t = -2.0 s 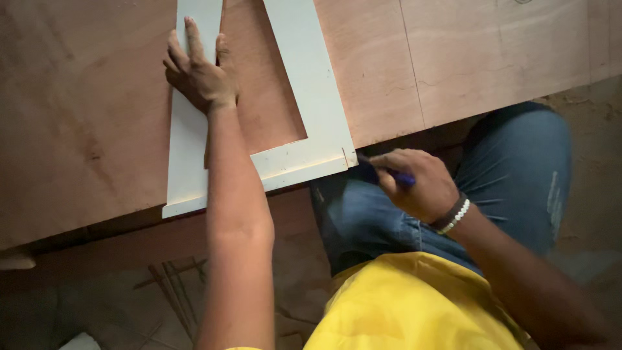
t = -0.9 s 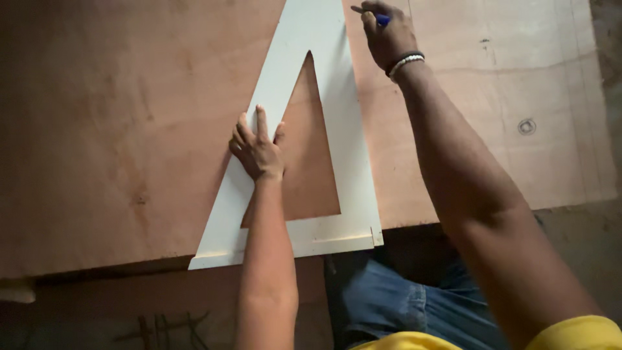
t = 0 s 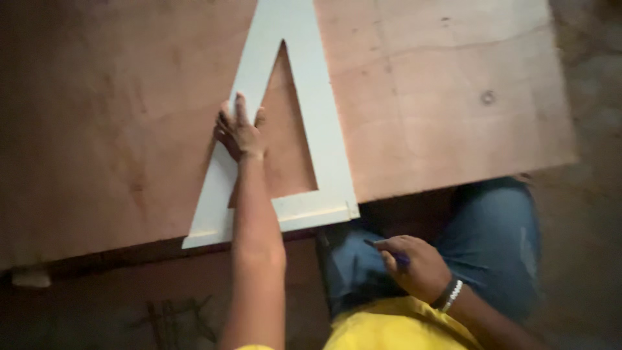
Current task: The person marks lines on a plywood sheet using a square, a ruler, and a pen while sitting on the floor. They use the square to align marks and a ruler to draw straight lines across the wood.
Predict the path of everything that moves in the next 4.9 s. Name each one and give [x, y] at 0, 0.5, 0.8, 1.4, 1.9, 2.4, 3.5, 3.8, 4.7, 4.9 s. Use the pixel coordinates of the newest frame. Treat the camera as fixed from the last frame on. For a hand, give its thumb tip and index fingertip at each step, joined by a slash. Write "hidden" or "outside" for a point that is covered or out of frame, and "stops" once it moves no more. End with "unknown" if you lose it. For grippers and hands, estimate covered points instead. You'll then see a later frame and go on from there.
large white triangular set square: [313, 92] [313, 92] [391, 38] [334, 21] [313, 51] [332, 71] outside stops
blue-capped pen: [392, 254] [532, 311] outside outside hidden hidden hidden hidden outside outside
blue tape measure: hidden hidden hidden hidden [514, 159] [514, 159] [527, 187] [495, 116] [505, 90] [494, 90]
left hand: [263, 111]/[239, 95] [354, 239]/[332, 186] [318, 209]/[329, 170] [341, 185]/[318, 136] [361, 175]/[315, 147] [377, 164]/[342, 150] [567, 198]/[529, 147] [556, 137]/[528, 95] [549, 112]/[557, 68] [538, 108]/[549, 62]
right hand: [385, 255]/[378, 242] [534, 314]/[516, 289] outside [615, 307]/[602, 281] [595, 212]/[589, 195] [586, 177]/[578, 153] [572, 231]/[552, 196] outside outside outside

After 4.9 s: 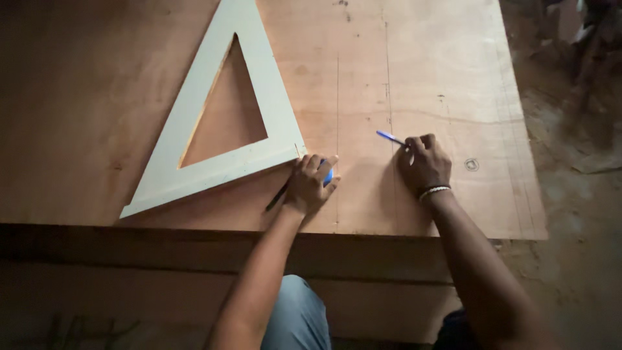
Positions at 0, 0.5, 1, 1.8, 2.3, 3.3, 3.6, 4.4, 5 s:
blue-capped pen: [397, 141] [379, 210] [377, 185] [392, 191] [395, 206] [386, 255] [374, 245] [372, 278] [477, 226]
blue tape measure: [327, 174] [312, 185] [302, 210] [282, 287] [279, 347] [306, 292] [239, 277] [238, 292] [245, 252]
large plywood sheet: [228, 92] [228, 92] [215, 128] [169, 231] outside stops
left hand: [338, 179]/[336, 157] [323, 188]/[316, 169] [312, 214]/[305, 196] [290, 295]/[289, 273] outside/[286, 340] [305, 304]/[297, 289] [246, 278]/[230, 273] [248, 293]/[238, 282] [254, 263]/[244, 252]
right hand: [407, 147]/[408, 145] [387, 227]/[387, 191] [381, 213]/[382, 185] [399, 199]/[402, 193] [400, 221]/[403, 204] [396, 261]/[393, 247] [382, 251]/[378, 242] [382, 282]/[382, 275] [459, 240]/[480, 228]

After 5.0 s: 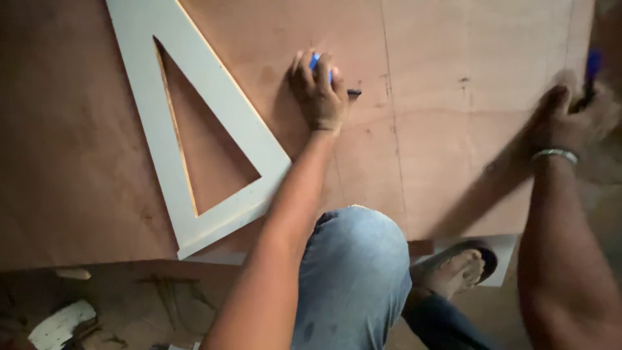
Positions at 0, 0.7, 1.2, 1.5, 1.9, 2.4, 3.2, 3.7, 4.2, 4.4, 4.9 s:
large white triangular set square: [214, 92] [214, 92] [234, 109] [183, 57] [259, 23] [240, 20] outside stops
blue-capped pen: [590, 83] [427, 181] [351, 226] [326, 252] hidden hidden [480, 176] [471, 293] [506, 277] [530, 266] [463, 215]
blue tape measure: [321, 68] [316, 227] [332, 238] [317, 255] hidden hidden [469, 190] [470, 287] [517, 260] [507, 274] [441, 210]
left hand: [333, 69]/[325, 55] [324, 234]/[319, 211] [251, 176]/[218, 157] [203, 138]/[166, 118] [272, 137]/[258, 122] [241, 162]/[248, 137] [206, 198]/[224, 182] [233, 214]/[253, 194] [266, 184]/[275, 163] [368, 170]/[381, 142] [446, 237]/[445, 212]

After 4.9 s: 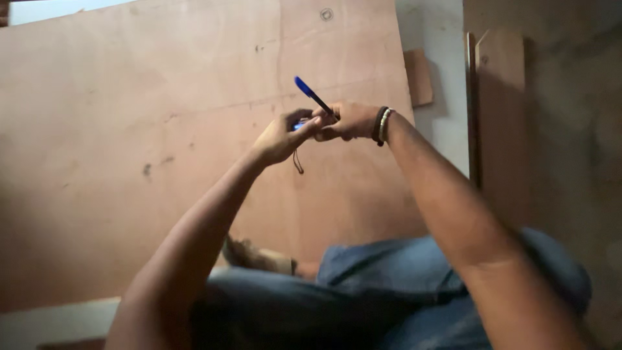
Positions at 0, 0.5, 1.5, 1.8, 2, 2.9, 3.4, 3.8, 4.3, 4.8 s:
blue-capped pen: [316, 98] [397, 57] [420, 69] [445, 71] [368, 70] [335, 93] [337, 94] [336, 93] [342, 93] [396, 106]
blue tape measure: [302, 124] [249, 113] [221, 108] [217, 109] [217, 119] stops
left hand: [322, 130]/[315, 115] [259, 113]/[251, 101] [226, 105]/[227, 105] [223, 107]/[223, 107] [228, 107]/[224, 106] [228, 106]/[224, 104] [230, 107]/[226, 104] stops
right hand: [318, 139]/[316, 131] [395, 78]/[400, 72] [413, 74]/[414, 77] [415, 62]/[408, 61] [356, 66]/[337, 76] [310, 92]/[311, 93] [311, 93]/[311, 94] [310, 93]/[312, 94] [319, 96]/[320, 98] [396, 82]/[394, 82]

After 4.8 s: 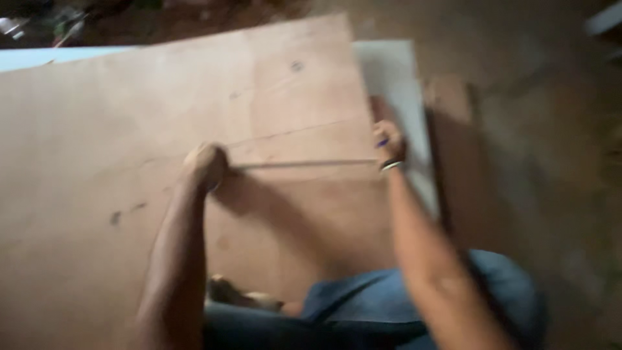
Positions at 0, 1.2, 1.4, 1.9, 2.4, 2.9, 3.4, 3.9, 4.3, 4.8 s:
blue-capped pen: [382, 142] [395, 149] [393, 149] [393, 148] [388, 135] [388, 142] [393, 146] [353, 161] [333, 162] [328, 163]
blue tape measure: [218, 171] [240, 178] [240, 179] [239, 181] [238, 180] [233, 192] [239, 178] [241, 183] [240, 192] [240, 185]
left hand: [231, 158]/[225, 158] [248, 180]/[240, 173] [249, 180]/[241, 173] [250, 188]/[236, 175] [251, 190]/[236, 177] [247, 184]/[231, 174] [253, 179]/[238, 170] stops
right hand: [379, 121]/[377, 121] [390, 142]/[392, 140] [387, 145]/[390, 145] [385, 145]/[389, 147] [381, 123]/[367, 130] [378, 119]/[376, 119] [387, 141]/[386, 143] [336, 144]/[321, 151] [308, 168]/[305, 167] [302, 172]/[304, 170]

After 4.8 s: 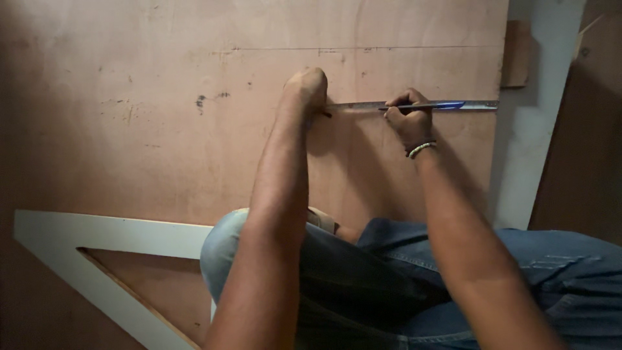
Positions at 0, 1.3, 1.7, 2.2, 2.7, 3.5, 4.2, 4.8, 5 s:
large white triangular set square: [141, 237] [141, 237] [141, 237] [141, 237] [141, 237] [141, 237] [141, 237] outside outside
blue-capped pen: [423, 106] [417, 108] [418, 107] [451, 93] [404, 112] [354, 127] [327, 114] [339, 99] [344, 101]
blue tape measure: [317, 105] [316, 105] [317, 103] [313, 111] [322, 107] [205, 126] [197, 137] stops
left hand: [331, 100]/[319, 91] [329, 97]/[319, 92] [329, 95]/[318, 92] [329, 94]/[320, 92] [349, 92]/[330, 91] [236, 120]/[219, 105] [199, 171]/[167, 165] [176, 105]/[123, 95] outside
right hand: [389, 108]/[393, 107] [383, 110]/[388, 109] [384, 110]/[390, 108] [433, 80]/[428, 76] [396, 97]/[400, 91] [346, 111]/[345, 105] [320, 101]/[320, 97] [326, 93]/[324, 86] [327, 93]/[325, 84]

